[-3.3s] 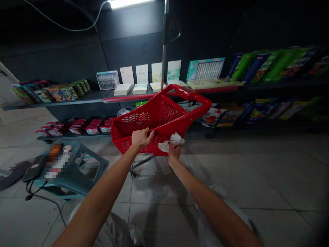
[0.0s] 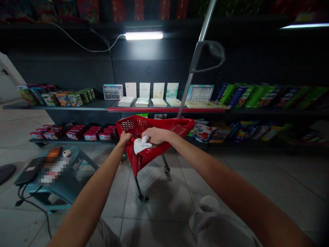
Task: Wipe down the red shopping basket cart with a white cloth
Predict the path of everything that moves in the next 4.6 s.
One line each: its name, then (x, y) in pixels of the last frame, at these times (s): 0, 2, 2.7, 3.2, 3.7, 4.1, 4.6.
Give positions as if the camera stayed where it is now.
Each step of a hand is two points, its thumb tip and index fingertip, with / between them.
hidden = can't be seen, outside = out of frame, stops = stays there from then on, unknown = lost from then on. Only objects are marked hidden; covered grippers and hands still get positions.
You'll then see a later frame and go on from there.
red shopping basket cart: (149, 143) (143, 143) (135, 146) (136, 146) (143, 146) (149, 143) (148, 143)
white cloth: (142, 144) (176, 132) (187, 122) (177, 104) (159, 128) (145, 139) (142, 146)
left hand: (133, 135)/(131, 132) (127, 125)/(123, 122) (143, 143)/(138, 142) (136, 142)/(135, 139) (120, 137)/(127, 134) (108, 128)/(113, 121) (139, 140)/(142, 135)
right hand: (151, 142)/(147, 144) (180, 132)/(177, 132) (194, 121)/(190, 115) (169, 107)/(164, 104) (153, 132)/(149, 127) (140, 146)/(138, 143) (142, 147)/(139, 140)

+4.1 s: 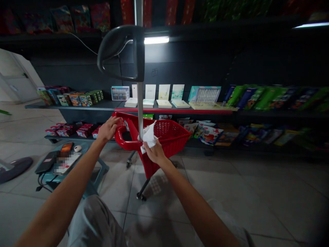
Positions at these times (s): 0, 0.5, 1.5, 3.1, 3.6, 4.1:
white cloth: (149, 137) (146, 143) (174, 143) (171, 146) (159, 146) (147, 146)
left hand: (116, 125)/(120, 119) (143, 137)/(146, 132) (140, 135)/(136, 137) (148, 139)/(140, 136) (152, 139)/(143, 136) (154, 135)/(146, 137)
right hand: (145, 142)/(142, 140) (146, 145)/(144, 137) (179, 148)/(177, 141) (177, 146)/(176, 139) unknown

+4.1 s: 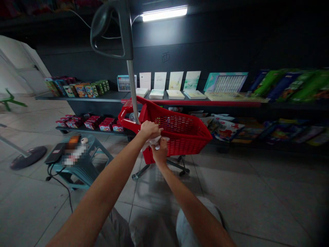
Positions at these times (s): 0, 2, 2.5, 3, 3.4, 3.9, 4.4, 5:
red shopping basket cart: (169, 133) (170, 132) (170, 132) (166, 133) (160, 135) (157, 134) (152, 130) (150, 132)
white cloth: (156, 141) (161, 156) (161, 159) (209, 145) (195, 142) (189, 144) (176, 150) (183, 140)
left hand: (164, 130)/(155, 131) (166, 129)/(155, 130) (164, 129)/(154, 130) (161, 129)/(149, 131) (153, 127)/(140, 131) (146, 124)/(141, 128) (171, 143)/(163, 145) (161, 146)/(155, 148)
right hand: (154, 144)/(154, 139) (161, 157)/(162, 156) (164, 154)/(165, 154) (208, 145)/(215, 144) (206, 142)/(205, 135) (198, 145)/(195, 140) (187, 151)/(183, 147) (185, 143)/(181, 140)

